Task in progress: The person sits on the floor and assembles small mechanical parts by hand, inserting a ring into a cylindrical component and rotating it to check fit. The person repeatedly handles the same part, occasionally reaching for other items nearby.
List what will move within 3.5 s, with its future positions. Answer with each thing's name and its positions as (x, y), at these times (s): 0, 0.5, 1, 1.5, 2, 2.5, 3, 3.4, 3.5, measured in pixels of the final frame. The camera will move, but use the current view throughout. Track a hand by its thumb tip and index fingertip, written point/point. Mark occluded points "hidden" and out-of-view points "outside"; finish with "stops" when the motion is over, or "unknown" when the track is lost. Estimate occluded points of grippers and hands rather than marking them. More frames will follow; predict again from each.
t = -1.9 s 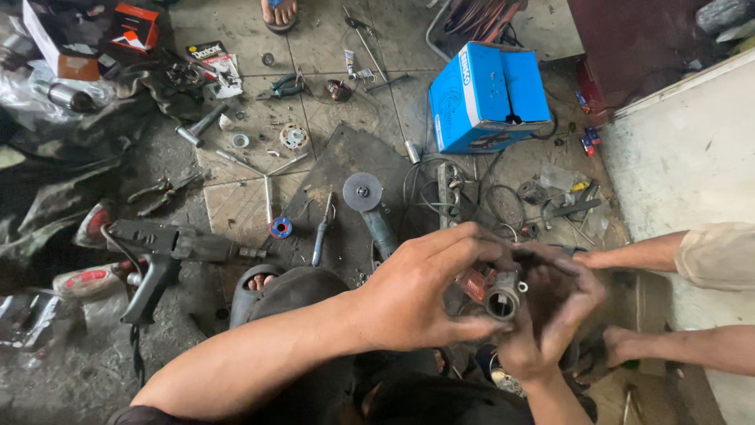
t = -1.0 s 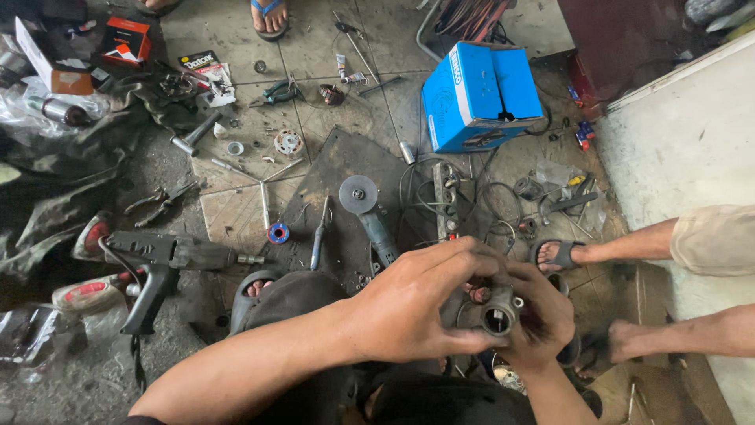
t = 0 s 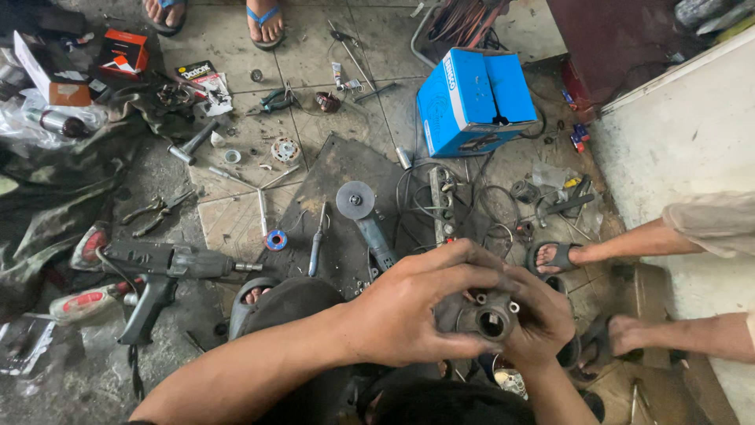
grey metal cylindrical housing: (493, 318) (499, 321) (498, 318) (498, 312) (492, 307) (480, 288) (476, 280) stops
metal coil spring: hidden hidden hidden hidden hidden (500, 241) (499, 241) (512, 281) (512, 281)
left hand: (483, 350)/(504, 282) (486, 357)/(500, 284) (486, 352)/(502, 284) (480, 340)/(498, 283) (480, 335)/(499, 282) (484, 316)/(489, 267) (482, 311)/(485, 261) stops
right hand: (496, 305)/(509, 281) (502, 305)/(509, 292) (506, 303)/(513, 293) (500, 307)/(505, 298) (504, 300)/(497, 284) (497, 287)/(486, 282) (512, 271)/(498, 251) (509, 295)/(504, 257) (509, 294)/(502, 260)

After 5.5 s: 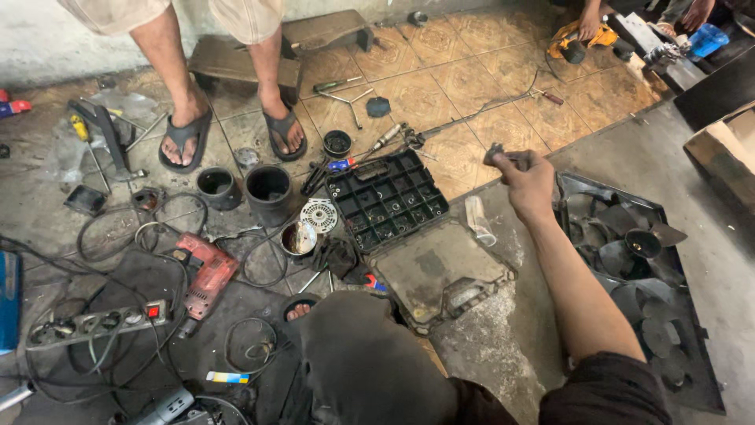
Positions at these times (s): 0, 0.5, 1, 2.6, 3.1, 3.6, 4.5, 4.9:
metal coil spring: (500, 157) (353, 202) (317, 232) hidden hidden hidden outside outside
right hand: (492, 153)/(500, 155) (343, 227)/(354, 203) (303, 260)/(310, 231) (114, 324)/(107, 314) (131, 305)/(122, 291) (122, 314)/(106, 299) outside outside

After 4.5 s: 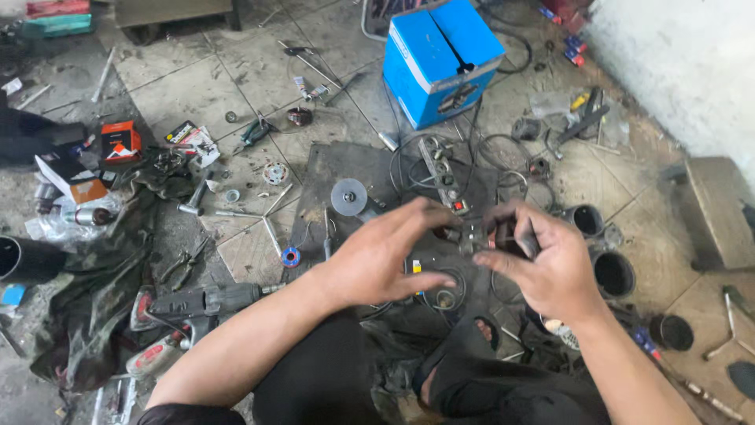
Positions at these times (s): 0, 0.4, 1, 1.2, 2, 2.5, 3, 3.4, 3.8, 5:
grey metal cylindrical housing: (471, 240) (460, 271) (466, 286) (459, 285) (432, 259) (429, 224) (429, 241) (429, 241) (429, 246) (460, 254)
metal coil spring: (510, 235) (504, 265) (523, 292) (538, 300) (538, 262) (520, 252) (529, 297) (518, 325) (489, 310) (507, 283)
left hand: (450, 286)/(453, 216) (449, 306)/(461, 250) (447, 315)/(457, 268) (442, 315)/(453, 267) (434, 290)/(443, 241) (421, 221)/(415, 214) (411, 253)/(410, 225) (416, 256)/(411, 225) (413, 268)/(433, 219) (440, 294)/(459, 216)
right hand: (478, 258)/(525, 250) (470, 291)/(521, 283) (480, 303)/(519, 291) (496, 294)/(526, 295) (511, 254)/(519, 260) (502, 239)/(512, 247) (490, 280)/(516, 294) (473, 313)/(508, 318) (446, 309)/(466, 270) (474, 286)/(466, 267)

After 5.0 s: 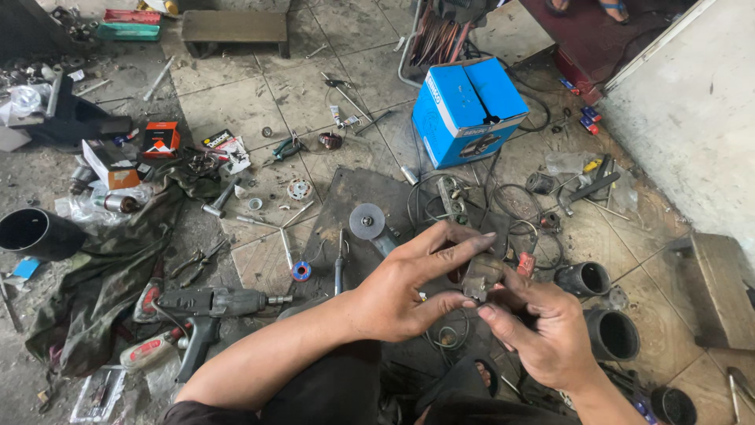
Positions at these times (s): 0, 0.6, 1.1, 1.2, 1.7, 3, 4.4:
grey metal cylindrical housing: (481, 277) (487, 286) (496, 294) (496, 293) (502, 306) (474, 270) (456, 251)
metal coil spring: (519, 314) (530, 314) (531, 315) (531, 313) hidden (511, 275) (503, 261)
left hand: (464, 308)/(491, 237) (468, 316)/(490, 244) (472, 325)/(492, 261) (472, 327)/(492, 263) (483, 342)/(487, 269) (460, 301)/(485, 251) (453, 284)/(455, 243)
right hand: (488, 313)/(482, 295) (491, 324)/(493, 272) (497, 327)/(495, 289) (497, 325)/(496, 289) (519, 337)/(507, 313) (483, 274)/(488, 248) (469, 258)/(463, 235)

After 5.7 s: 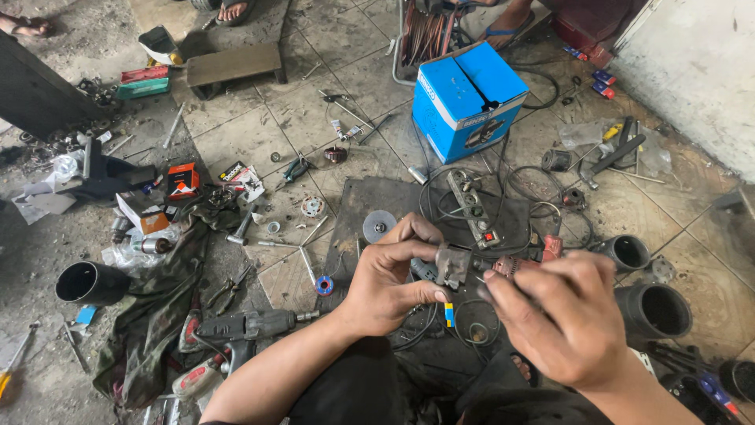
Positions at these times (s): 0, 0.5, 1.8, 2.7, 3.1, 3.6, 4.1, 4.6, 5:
grey metal cylindrical housing: (453, 266) (457, 268) (464, 265) (466, 272) (464, 271) (467, 270) (476, 283) (481, 291) (493, 306)
metal coil spring: hidden hidden hidden (526, 270) (525, 256) (527, 256) (521, 259) (522, 251) (520, 247)
left hand: (448, 307)/(450, 266) (454, 308)/(449, 270) (456, 297)/(448, 263) (459, 311)/(450, 267) (459, 309)/(447, 266) (461, 312)/(451, 267) (470, 321)/(452, 254) (477, 331)/(465, 273) (482, 336)/(479, 285)
right hand: (494, 293)/(493, 279) (498, 297)/(494, 278) (498, 286)/(489, 269) (501, 285)/(491, 275) (506, 281)/(512, 229) (506, 280)/(491, 272) (510, 281)/(500, 279) (520, 282)/(505, 276) (510, 299)/(506, 278)

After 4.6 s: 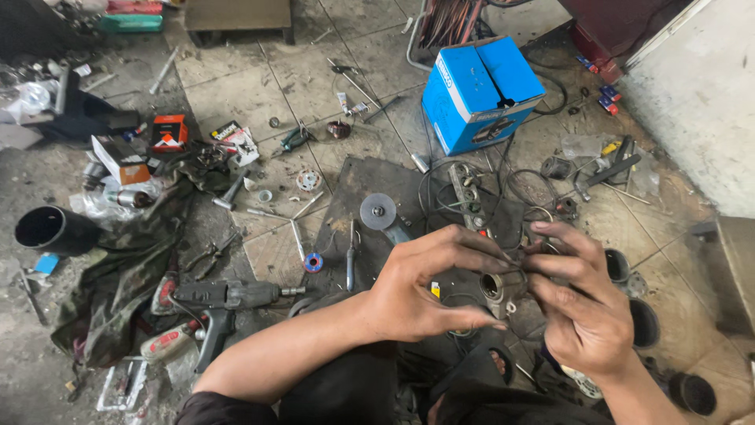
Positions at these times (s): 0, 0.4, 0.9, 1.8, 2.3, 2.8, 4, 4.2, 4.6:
grey metal cylindrical housing: (501, 289) (514, 306) (520, 314) (528, 310) (527, 308) (508, 278) (494, 255) (498, 263) (498, 264)
metal coil spring: (545, 254) (544, 250) (567, 264) (587, 272) (588, 270) (585, 255) (564, 245) (571, 258) (568, 257)
left hand: (495, 330)/(494, 270) (502, 336)/(513, 285) (504, 347)/(525, 298) (504, 344)/(505, 300) (506, 341)/(506, 307) (490, 316)/(489, 274) (487, 296)/(480, 254) (486, 302)/(481, 259) (486, 300)/(481, 260)
right hand: (537, 284)/(526, 277) (526, 300)/(525, 279) (535, 311)/(540, 291) (552, 294)/(551, 295) (551, 287)/(551, 297) (562, 297)/(597, 243) (547, 274)/(522, 258) (553, 267)/(526, 260) (555, 254)/(529, 259)

